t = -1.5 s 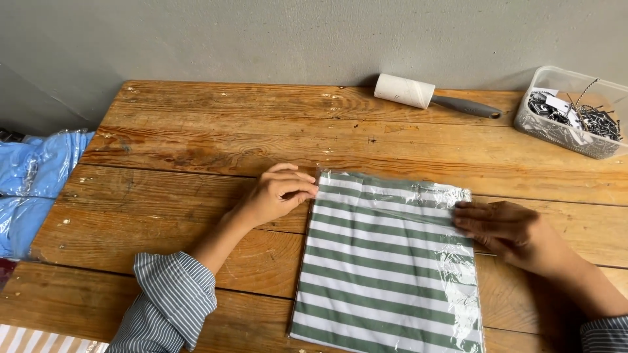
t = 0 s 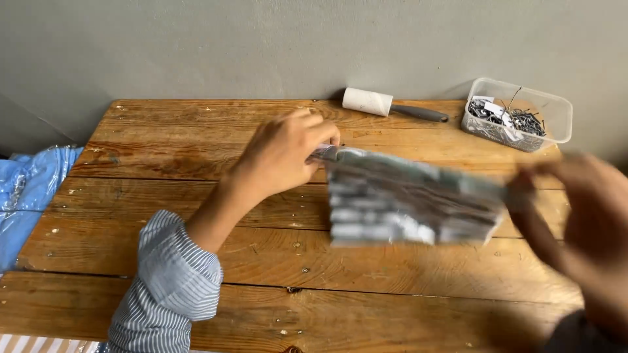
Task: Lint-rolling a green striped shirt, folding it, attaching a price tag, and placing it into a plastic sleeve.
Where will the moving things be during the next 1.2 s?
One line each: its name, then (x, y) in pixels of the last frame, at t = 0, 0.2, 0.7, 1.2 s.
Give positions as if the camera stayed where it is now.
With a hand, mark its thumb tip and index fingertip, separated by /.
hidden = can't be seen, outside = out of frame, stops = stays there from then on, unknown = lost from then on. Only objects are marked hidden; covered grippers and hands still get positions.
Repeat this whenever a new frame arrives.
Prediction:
green striped shirt in plastic sleeve: (412, 196) (404, 232) (371, 250) (345, 285)
left hand: (318, 151)/(331, 146) (303, 169)/(307, 168) (324, 279)/(327, 208) (278, 266)/(257, 223)
right hand: (507, 217)/(506, 209) outside (431, 290)/(413, 239) outside/(402, 310)

